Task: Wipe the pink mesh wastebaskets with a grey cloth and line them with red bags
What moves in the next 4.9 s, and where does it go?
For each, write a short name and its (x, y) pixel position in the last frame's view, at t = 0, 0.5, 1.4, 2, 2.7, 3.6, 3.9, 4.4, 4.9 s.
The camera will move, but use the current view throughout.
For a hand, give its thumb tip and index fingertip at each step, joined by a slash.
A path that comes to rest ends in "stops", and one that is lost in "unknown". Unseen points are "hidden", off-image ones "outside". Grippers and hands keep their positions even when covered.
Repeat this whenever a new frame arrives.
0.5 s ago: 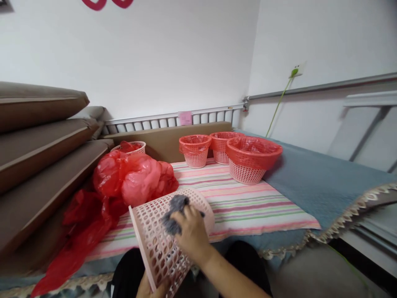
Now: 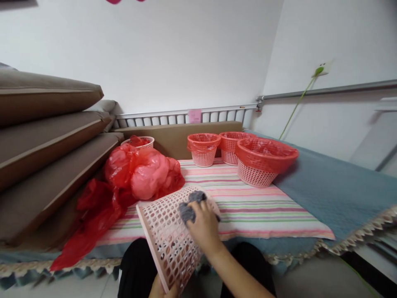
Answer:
pink mesh wastebasket: hidden (178, 232) (183, 227) (184, 236) (189, 235) (189, 228) (188, 236) stops
grey cloth: (192, 206) (207, 197) (166, 232) (212, 195) (220, 193) (172, 235) (218, 201) (166, 229) (222, 196)
right hand: (194, 219)/(188, 209) (205, 211)/(200, 200) (168, 247)/(163, 231) (213, 204)/(209, 194) (219, 202)/(215, 191) (178, 253)/(168, 236) (218, 214)/(213, 202) (170, 240)/(162, 225) (224, 205)/(218, 193)

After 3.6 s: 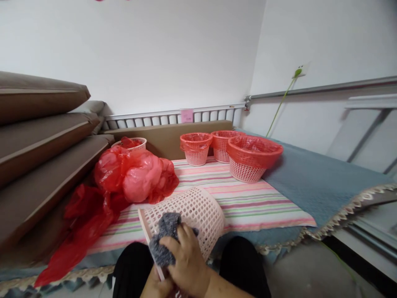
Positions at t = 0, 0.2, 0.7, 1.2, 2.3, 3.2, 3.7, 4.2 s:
grey cloth: (166, 236) (211, 198) (159, 230) (214, 193) (214, 194) (217, 196) (167, 218) (217, 192)
left hand: (181, 271)/(180, 256) (181, 273)/(179, 245) unknown
right hand: (172, 254)/(162, 237) (211, 211)/(205, 199) (164, 242)/(155, 227) (216, 202)/(210, 190) (218, 202)/(213, 192) (217, 207)/(212, 195) (167, 231)/(161, 216) (220, 198)/(217, 189)

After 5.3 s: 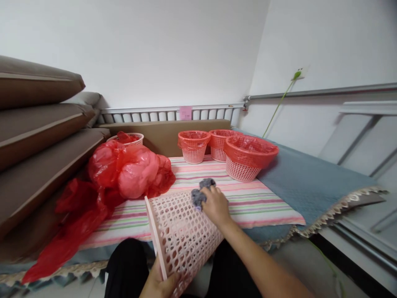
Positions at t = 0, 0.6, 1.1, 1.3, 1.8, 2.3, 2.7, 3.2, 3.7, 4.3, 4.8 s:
pink mesh wastebasket: (184, 236) (189, 231) (192, 231) (190, 227) (170, 191) (187, 196) (192, 196) (192, 193) stops
grey cloth: (202, 193) (162, 206) (225, 191) (246, 221) (222, 233) (193, 218) (176, 209) (187, 192) (183, 211) (186, 201) (191, 190)
left hand: (180, 265)/(173, 232) (177, 270)/(173, 235) (183, 273)/(180, 237) (181, 266)/(177, 228) (195, 187)/(180, 173) (150, 207)/(146, 202) (169, 208)/(171, 205) (169, 208)/(172, 209) (168, 209)/(174, 205) (167, 206)/(174, 202) (165, 206)/(174, 197)
right hand: (203, 201)/(199, 193) (161, 215)/(156, 203) (226, 198)/(222, 189) (244, 216)/(243, 209) (230, 231)/(229, 225) unknown

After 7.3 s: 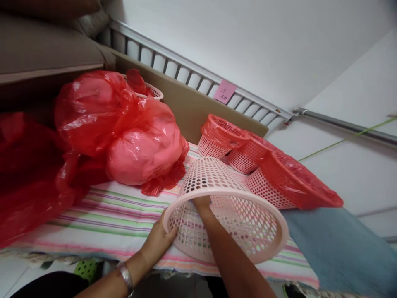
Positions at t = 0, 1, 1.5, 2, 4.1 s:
pink mesh wastebasket: (221, 209) (219, 211) (225, 217) (218, 212) (217, 211)
grey cloth: (198, 186) (198, 184) (187, 236) (196, 185) hidden
left hand: (177, 226)/(179, 214) (178, 224)/(178, 214) (180, 229)/(188, 225) (171, 218)/(175, 215) (173, 222)/(173, 224)
right hand: (194, 187)/(194, 184) (192, 184)/(193, 181) (192, 239)/(193, 221) (191, 187)/(190, 182) unknown

